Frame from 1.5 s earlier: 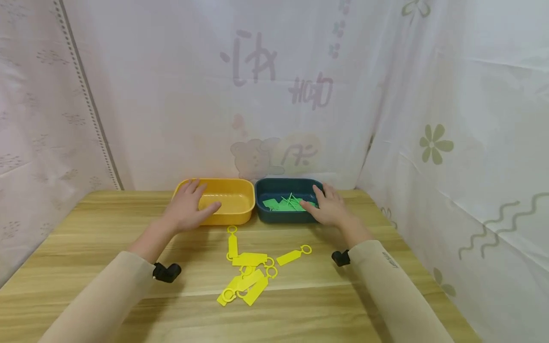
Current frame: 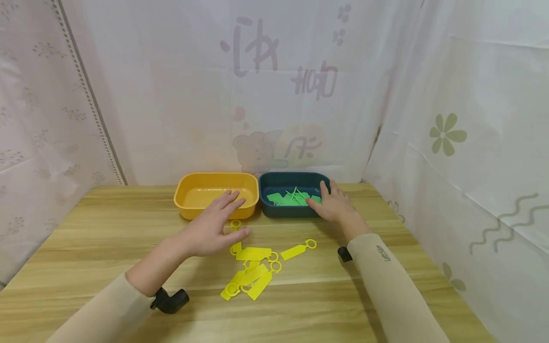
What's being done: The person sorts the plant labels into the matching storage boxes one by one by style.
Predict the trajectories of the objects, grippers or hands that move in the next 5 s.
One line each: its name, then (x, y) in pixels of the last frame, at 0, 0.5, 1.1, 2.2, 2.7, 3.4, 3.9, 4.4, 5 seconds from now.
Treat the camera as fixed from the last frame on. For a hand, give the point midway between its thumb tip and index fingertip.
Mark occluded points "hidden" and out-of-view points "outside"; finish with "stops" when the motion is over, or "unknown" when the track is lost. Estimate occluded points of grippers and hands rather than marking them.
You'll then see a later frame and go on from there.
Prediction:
yellow ring-top plant label: (259, 252) (259, 252) (259, 252) (259, 252) (257, 254) (254, 252) (250, 226) (239, 207) (233, 201)
yellow ring-top plant label: (236, 245) (236, 245) (236, 245) (237, 237) (246, 235) (252, 243) stops
left hand: (257, 215) (255, 215) (253, 221) (256, 258) (254, 256) (251, 251) (246, 228) (235, 210) (231, 205)

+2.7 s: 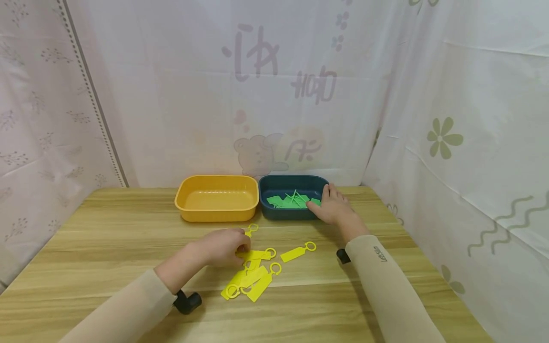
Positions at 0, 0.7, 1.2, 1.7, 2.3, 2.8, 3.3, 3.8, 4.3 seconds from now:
yellow ring-top plant label: (257, 255) (254, 253) (250, 227) (239, 208) (233, 202) (230, 191) (214, 191) (216, 204) (216, 204)
left hand: (254, 258) (251, 252) (246, 230) (235, 212) (232, 206) (228, 196) (216, 195) (216, 197) (233, 202)

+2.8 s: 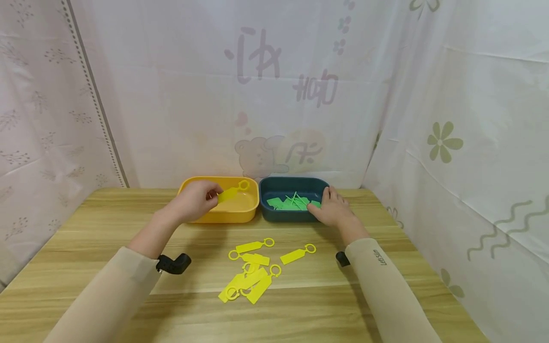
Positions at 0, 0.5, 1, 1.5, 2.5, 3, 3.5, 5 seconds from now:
yellow ring-top plant label: (231, 192) (215, 192) (217, 205) stops
yellow ring-top plant label: (252, 246) (252, 246) (252, 246) (252, 246) (252, 246) (254, 245) (253, 245) (252, 233)
left hand: (229, 197) (217, 196) (216, 198) (234, 203) (253, 233) (254, 248) (252, 251) (248, 235)

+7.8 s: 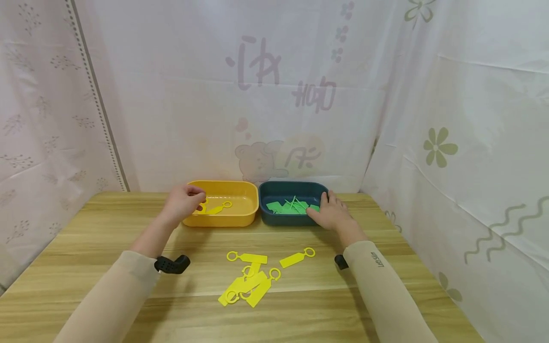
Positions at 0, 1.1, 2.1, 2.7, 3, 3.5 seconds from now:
yellow ring-top plant label: (250, 258) (250, 258) (252, 258) (253, 250) (253, 247) (255, 230)
left hand: (216, 195) (255, 241) (256, 258) (256, 253) (256, 248) (259, 233)

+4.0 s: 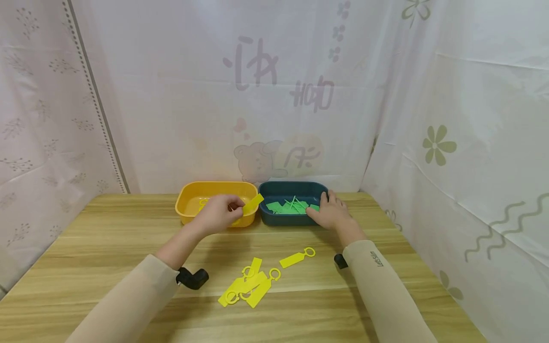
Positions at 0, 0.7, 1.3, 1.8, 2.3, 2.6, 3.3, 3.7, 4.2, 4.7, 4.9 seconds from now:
yellow ring-top plant label: (250, 206) (238, 192) (229, 190) (228, 207) stops
yellow ring-top plant label: (250, 284) (250, 284) (250, 284) (250, 284) (250, 284) (250, 284) (250, 284) (250, 284) (249, 284) (247, 268) (246, 265)
left hand: (254, 211) (242, 198) (234, 194) (235, 192) (240, 198) (253, 208) (267, 241) (270, 251) (259, 274) (253, 271) (251, 267)

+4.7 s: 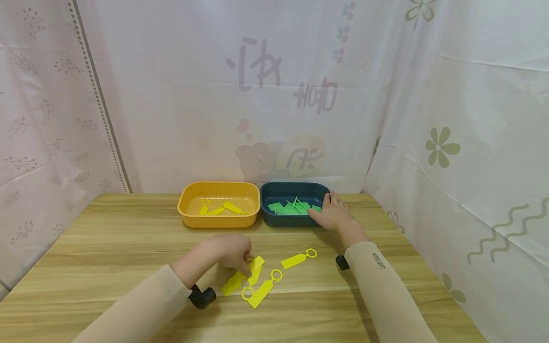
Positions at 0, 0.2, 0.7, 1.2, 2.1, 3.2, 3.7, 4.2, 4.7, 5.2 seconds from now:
yellow ring-top plant label: (250, 269) (248, 265) (250, 263) (256, 254) (250, 216) (208, 186) (210, 210) (210, 210) hidden hidden
yellow ring-top plant label: (234, 282) (232, 278) (232, 276) (234, 269) stops
left hand: (255, 271) (253, 268) (256, 265) (261, 256) (254, 222) (218, 189) (214, 187) (216, 191) (225, 194) (238, 201)

